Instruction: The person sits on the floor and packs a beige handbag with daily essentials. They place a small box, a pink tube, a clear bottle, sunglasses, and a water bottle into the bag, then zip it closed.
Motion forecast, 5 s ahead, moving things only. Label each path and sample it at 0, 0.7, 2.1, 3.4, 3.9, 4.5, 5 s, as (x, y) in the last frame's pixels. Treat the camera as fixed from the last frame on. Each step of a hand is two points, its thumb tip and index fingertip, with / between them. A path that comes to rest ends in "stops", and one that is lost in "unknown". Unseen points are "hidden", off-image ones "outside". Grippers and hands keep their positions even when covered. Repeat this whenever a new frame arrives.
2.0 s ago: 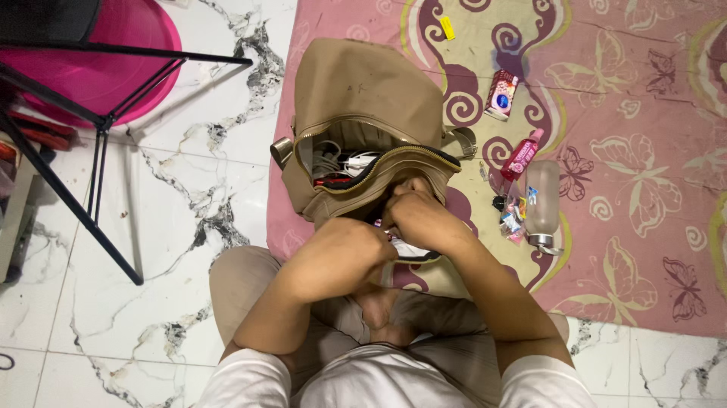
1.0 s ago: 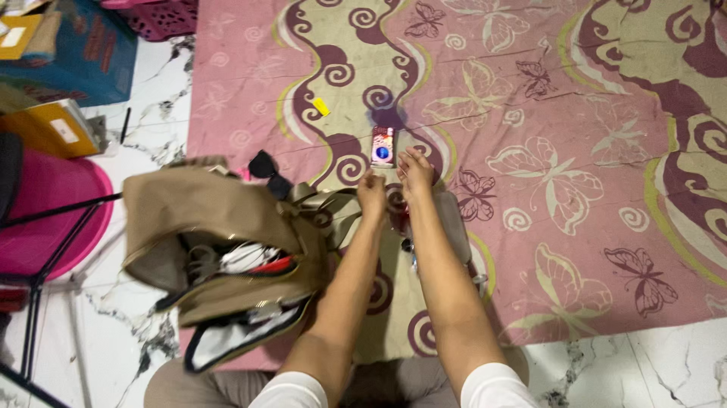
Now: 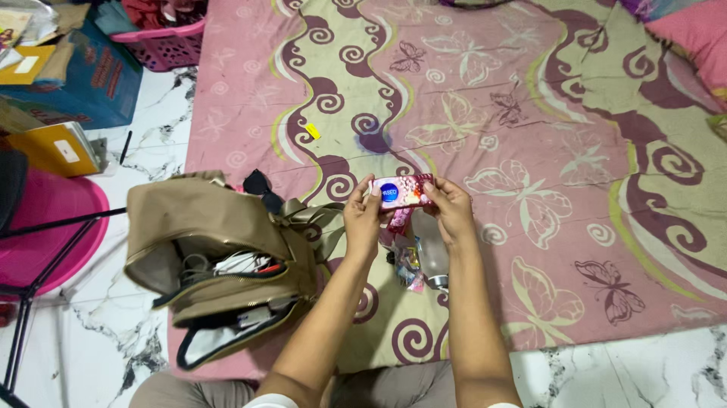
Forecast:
beige backpack-style handbag: (222, 261) (222, 261) (222, 261) (217, 264) (238, 259) (214, 272) (241, 272)
small Nivea box: (402, 192) (395, 219) (386, 234) (222, 337) hidden hidden hidden
left hand: (376, 188)/(374, 175) (367, 220)/(363, 195) (344, 236)/(357, 236) (241, 275)/(236, 261) (242, 274)/(238, 259) (280, 262)/(276, 247) (409, 210)/(410, 202)
right hand: (428, 185)/(424, 180) (431, 206)/(431, 185) (422, 214)/(428, 182) (271, 325)/(269, 316) (267, 333)/(254, 331) (302, 309)/(286, 307) (435, 187)/(435, 179)

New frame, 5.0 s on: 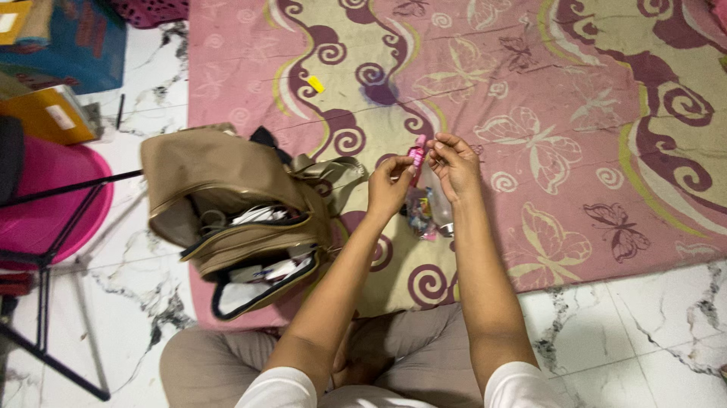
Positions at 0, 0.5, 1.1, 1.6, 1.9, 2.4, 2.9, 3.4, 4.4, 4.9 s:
beige backpack-style handbag: (241, 215) (241, 215) (241, 215) (241, 215) (241, 215) (241, 215) (258, 224) (251, 222) (279, 218) (284, 226)
pink spray bottle: (416, 159) (413, 174) (411, 173) (417, 151) (405, 151) (366, 162) (313, 178) (288, 223) (299, 230) (319, 233)
red zippered pouch: hidden (268, 243) (268, 243) (268, 243) (268, 243) (268, 243) (268, 243) (268, 243) (264, 254) (262, 258)
left hand: (412, 168)/(413, 160) (413, 188)/(402, 173) (412, 194)/(401, 170) (420, 171)/(403, 145) (408, 180)/(389, 143) (366, 196)/(350, 160) (303, 261)/(304, 261) (305, 300)/(309, 288) (314, 254)/(330, 248) (324, 249)/(326, 246)
right hand: (439, 145)/(438, 137) (422, 156)/(427, 144) (420, 151)/(419, 146) (446, 113)/(443, 104) (438, 105)/(432, 91) (397, 113)/(391, 94) (329, 143)/(329, 123) (288, 219)/(286, 204) (302, 242)/(297, 231) (322, 233)/(313, 220)

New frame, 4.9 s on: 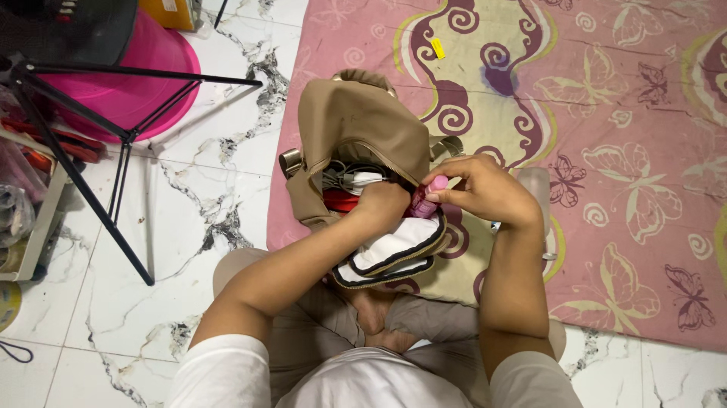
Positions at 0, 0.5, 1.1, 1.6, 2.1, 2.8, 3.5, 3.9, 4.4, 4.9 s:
beige backpack-style handbag: (366, 176) (362, 175) (360, 163) (360, 168) (368, 166) (372, 173) (357, 160) stops
pink spray bottle: (427, 198) (426, 206) (367, 188) (387, 215) (422, 205) (442, 192) (389, 191) (388, 191) (372, 193) (387, 183)
red zippered pouch: (341, 201) (391, 203) (370, 199) (362, 201) (400, 198) (339, 197) (354, 191) (353, 192) (349, 192) (357, 197)
left hand: (393, 210)/(395, 208) (379, 205)/(378, 204) (331, 199)/(328, 183) (344, 211)/(329, 184) (386, 208)/(391, 208) (408, 202)/(401, 201) (325, 179)/(325, 183) (331, 181)/(333, 185) (341, 180)/(340, 179) (337, 178)/(335, 178)
right hand: (430, 200)/(423, 183) (430, 212)/(421, 196) (376, 187)/(370, 173) (398, 227)/(383, 214) (428, 211)/(421, 196) (450, 192)/(452, 176) (409, 192)/(401, 180) (418, 184)/(416, 176) (398, 188)/(401, 184) (418, 188)/(419, 178)

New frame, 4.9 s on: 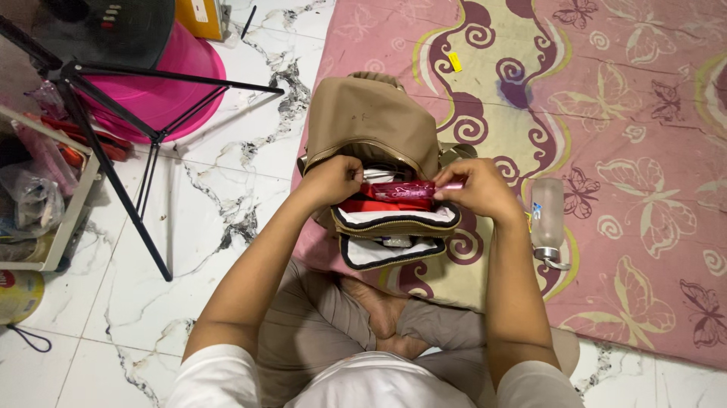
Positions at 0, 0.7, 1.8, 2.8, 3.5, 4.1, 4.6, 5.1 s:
pink spray bottle: (407, 192) (380, 208) hidden hidden hidden hidden hidden hidden
red zippered pouch: (375, 204) (364, 204) (374, 198) (430, 199) (399, 193) stops
small metal clip: hidden (484, 187) (484, 187) hidden hidden (492, 201) (486, 180) (429, 154)
left hand: (357, 185)/(355, 184) (359, 188)/(357, 187) (345, 188)/(347, 185) (436, 172)/(439, 167) (496, 215)/(502, 205) (473, 205)/(482, 199) (500, 201)/(508, 164) (476, 295)/(496, 267)
right hand: (437, 197)/(439, 188) (387, 214)/(389, 205) (398, 204)/(397, 203) (452, 178)/(438, 170) (515, 182)/(515, 175) (499, 204)/(501, 193) (490, 190)/(489, 178) (436, 167)/(431, 149)

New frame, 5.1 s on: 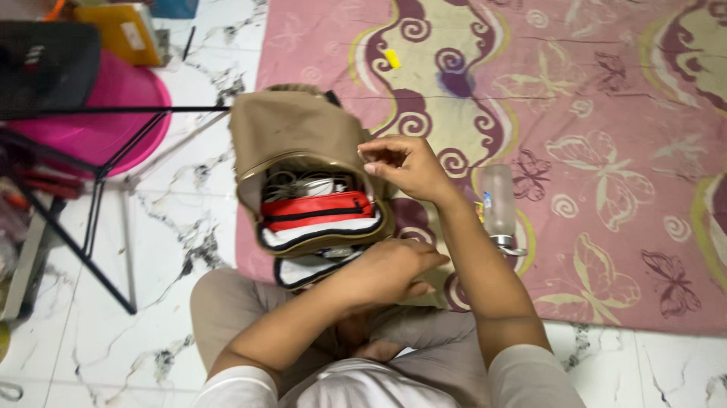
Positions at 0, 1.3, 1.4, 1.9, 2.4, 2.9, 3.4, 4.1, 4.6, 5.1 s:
beige backpack-style handbag: (309, 181) (308, 176) (319, 177) (319, 177) (319, 177) (319, 177) (319, 177) (319, 177) (319, 177) (323, 167)
keys with black fob: (459, 206) (459, 206) (459, 206) (459, 201) (458, 198) (461, 180) (481, 140) (510, 123) (482, 129) (392, 181)
left hand: (425, 291)/(441, 260) (386, 234)/(394, 212) (424, 247)/(434, 229) (435, 241)/(443, 216) (434, 239)/(435, 222) (455, 218)/(454, 195) (466, 165)/(467, 126) (464, 156)/(468, 150) (414, 202)/(418, 179) (345, 178)/(340, 161)
right hand: (370, 169)/(363, 152) (386, 190)/(374, 184) (422, 172)/(413, 165) (459, 199)/(459, 194) (469, 195)/(470, 188) (459, 171)/(460, 170) (513, 117)/(503, 114) (557, 77)/(542, 75) (524, 83)/(508, 85) (393, 138)/(386, 143)

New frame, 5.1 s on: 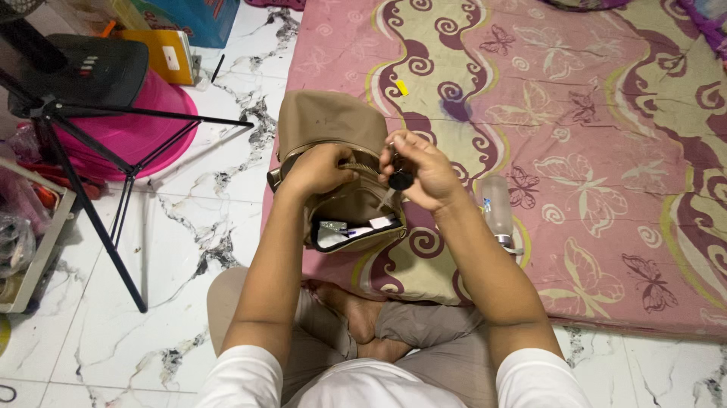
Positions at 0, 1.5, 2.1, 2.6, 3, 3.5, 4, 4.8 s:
beige backpack-style handbag: (335, 168) (339, 158) (358, 154) stops
keys with black fob: (399, 173) hidden (366, 211) stops
clear plastic bag of candies: (478, 221) (478, 221) (459, 225) (452, 240) (461, 189) (479, 173) (483, 170) (500, 139)
left hand: (353, 178)/(349, 165) (388, 174)/(388, 163) (452, 230)/(445, 221) (453, 244)/(452, 242) (464, 162)/(463, 154) (475, 147)/(476, 142) (483, 146)/(469, 136) (479, 153)/(464, 125)
right hand: (400, 140)/(394, 143) (384, 213)/(373, 205) (464, 195)/(469, 194) (455, 211)/(458, 209) (473, 176)/(470, 167) (508, 156)/(503, 153) (509, 150)/(506, 151) (526, 145)/(524, 133)

